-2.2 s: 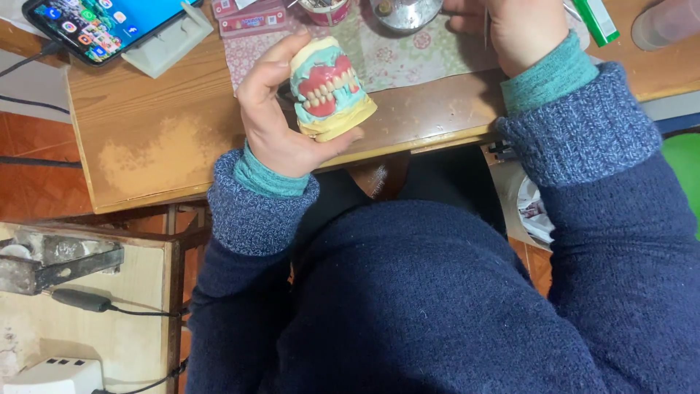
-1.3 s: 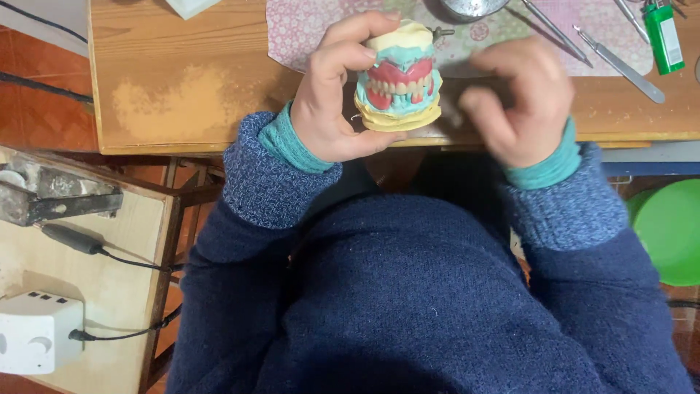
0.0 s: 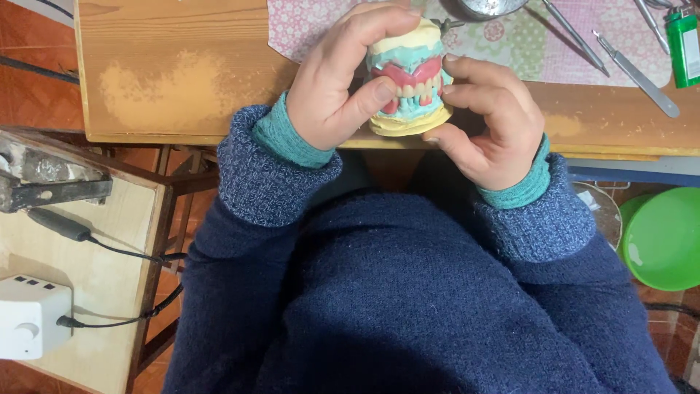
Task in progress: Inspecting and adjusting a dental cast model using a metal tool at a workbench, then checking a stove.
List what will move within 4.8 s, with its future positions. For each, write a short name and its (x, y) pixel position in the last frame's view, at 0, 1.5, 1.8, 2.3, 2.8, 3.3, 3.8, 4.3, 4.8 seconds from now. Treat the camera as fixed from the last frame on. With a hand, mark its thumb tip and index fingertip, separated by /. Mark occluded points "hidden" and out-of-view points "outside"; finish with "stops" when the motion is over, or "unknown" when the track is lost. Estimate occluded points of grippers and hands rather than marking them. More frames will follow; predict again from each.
dental cast model on hinged articulator: (408, 79) (395, 76) (397, 75) (396, 71) (395, 68) (398, 69) (393, 69) (386, 78) (391, 77)
left hand: (398, 86)/(397, 24) (395, 51)/outside (394, 50)/outside (398, 52)/outside (397, 53)/outside (400, 53)/outside (408, 56)/outside (392, 56)/outside (386, 55)/outside
right hand: (420, 132)/(451, 90) (436, 51)/(443, 44) (428, 46)/(439, 43) (499, 139)/(502, 132) (693, 380)/(616, 376) outside/(634, 377) (656, 362)/(651, 351) (422, 48)/(421, 29) (425, 34)/(422, 34)

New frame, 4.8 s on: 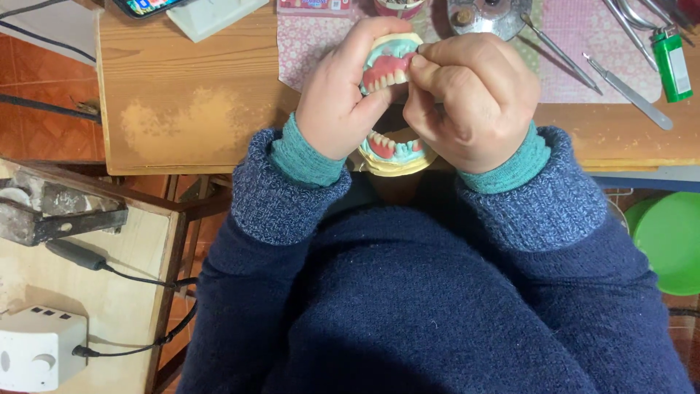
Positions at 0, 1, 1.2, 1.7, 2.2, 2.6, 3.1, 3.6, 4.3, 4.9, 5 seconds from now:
small artificial tooth: hidden hidden hidden hidden (407, 67) hidden hidden hidden (261, 79) stops
left hand: (389, 86)/(397, 32) (401, 79)/(397, 31) (400, 78)/(397, 32) (391, 81)/(394, 32) (401, 84)/(396, 33) (395, 147)/(369, 101) (309, 100)/(307, 92) (261, 72)/(253, 67) (405, 81)/(396, 23) (400, 79)/(395, 19) (399, 80)/(395, 21)
right hand: (425, 69)/(423, 71) (422, 69)/(424, 74) (423, 70)/(425, 74) (424, 75)/(419, 69) (434, 74)/(425, 67) (449, 129)/(455, 122) (428, 112)/(429, 109) (482, 89)/(472, 78) (425, 77)/(426, 68) (433, 79)/(422, 65) (431, 80)/(424, 68)

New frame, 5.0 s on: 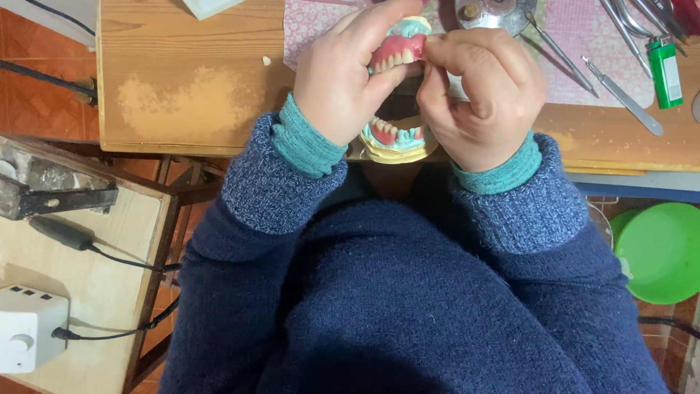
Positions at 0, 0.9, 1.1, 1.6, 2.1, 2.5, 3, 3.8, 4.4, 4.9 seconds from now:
dental cast model on hinged articulator: (397, 91) (399, 91) (399, 92) (401, 83) (401, 83) (401, 83) (401, 83) (400, 88) (406, 91) (418, 101)
metal wax spatula: (562, 56) (562, 56) (562, 56) (562, 56) (562, 56) (562, 56) (548, 63) (635, 33) (630, 51) (594, 39)
small artificial tooth: hidden (426, 58) (428, 53) hidden hidden hidden hidden (247, 54) stops
left hand: (407, 68)/(408, 6) (400, 69)/(408, 10) (410, 69)/(409, 8) (407, 168)/(408, 148) unknown
right hand: (440, 68)/(435, 54) (444, 71)/(439, 56) (446, 54)/(440, 50) (409, 155)/(419, 146) (503, 108)/(488, 102) (577, 90)/(569, 71) (581, 92)/(586, 85) outside/(580, 17) (625, 11)/(574, 49) (585, 31)/(558, 32)

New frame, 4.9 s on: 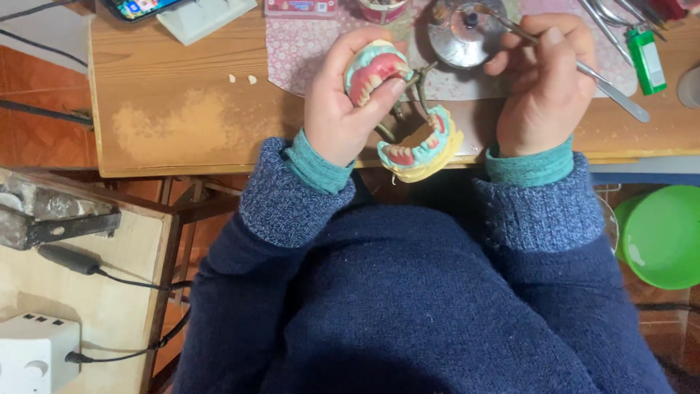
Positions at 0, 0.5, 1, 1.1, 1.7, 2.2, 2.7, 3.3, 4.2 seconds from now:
metal wax spatula: (545, 48) (521, 42) (528, 40) (528, 39) (526, 39) (530, 40) (530, 41) (527, 40) (527, 51)
left hand: (399, 85)/(386, 40) (395, 92)/(385, 44) (397, 90)/(380, 49) (396, 90)/(379, 49) (396, 90)/(382, 48) (396, 91)/(382, 49) (396, 90)/(382, 50) (394, 92)/(378, 50) (390, 96)/(370, 54)

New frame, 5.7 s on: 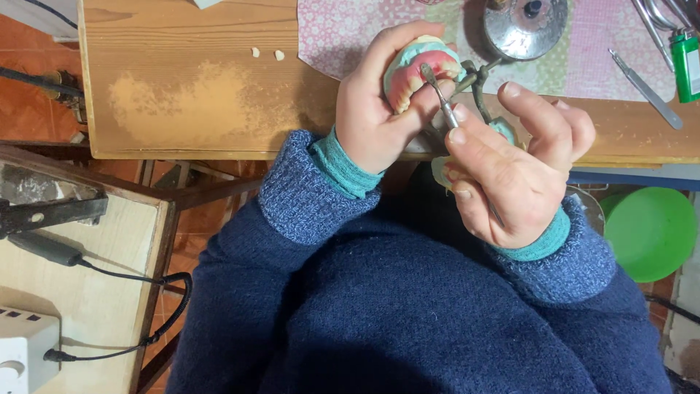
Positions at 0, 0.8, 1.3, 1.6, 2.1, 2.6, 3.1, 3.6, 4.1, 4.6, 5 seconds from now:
dental cast model on hinged articulator: (435, 96) (437, 98) (456, 111) (454, 115) (455, 116) (453, 117) (438, 96) stops
metal wax spatula: (453, 120) (454, 108) (598, 46) (595, 53) (596, 55) (597, 71) (455, 119) (450, 116) (451, 112) stops
right hand: (451, 178)/(457, 132) (467, 167)/(466, 122) (607, 42)/(598, 27) (602, 52)/(592, 37) (605, 55)/(599, 37) (609, 78)/(604, 58) (457, 177)/(460, 131) (450, 178)/(454, 130) (450, 169)/(454, 127) (457, 166)/(458, 126) (461, 167)/(458, 124)

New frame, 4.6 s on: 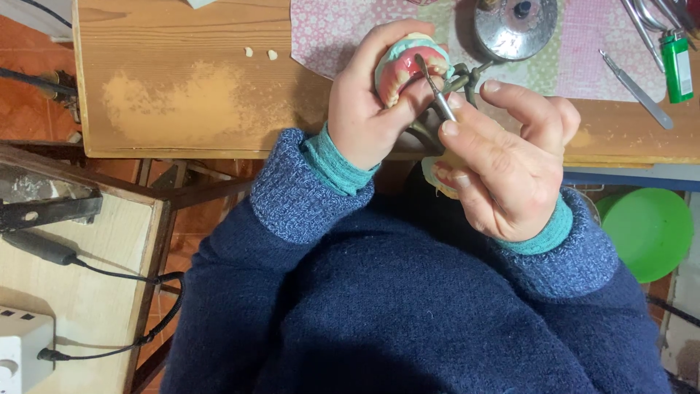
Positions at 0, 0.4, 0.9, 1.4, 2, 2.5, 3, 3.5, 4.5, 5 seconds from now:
dental cast model on hinged articulator: (428, 96) (427, 96) (429, 100) (429, 100) (429, 102) (430, 102) (437, 111) (423, 97) stops
metal wax spatula: (446, 111) (446, 110) (452, 107) (443, 109) (450, 107) (451, 108) (481, 100) outside (580, 68) (570, 61)
left hand: (432, 84)/(422, 39) (434, 85)/(422, 39) (435, 84)/(423, 39) (437, 85)/(423, 39) (433, 85)/(422, 38) (431, 84)/(422, 38) (439, 81)/(426, 37) (437, 71)/(443, 17) (440, 78)/(438, 11) (281, 74)/(264, 53)
right hand: (448, 166)/(448, 126) (451, 166)/(448, 124) (463, 163)/(459, 122) (457, 167)/(449, 118) (469, 168)/(455, 119) (466, 168)/(455, 123) (508, 153)/(495, 105) (684, 3)/(664, 34) (579, 85)/(583, 71) (597, 94)/(604, 74)

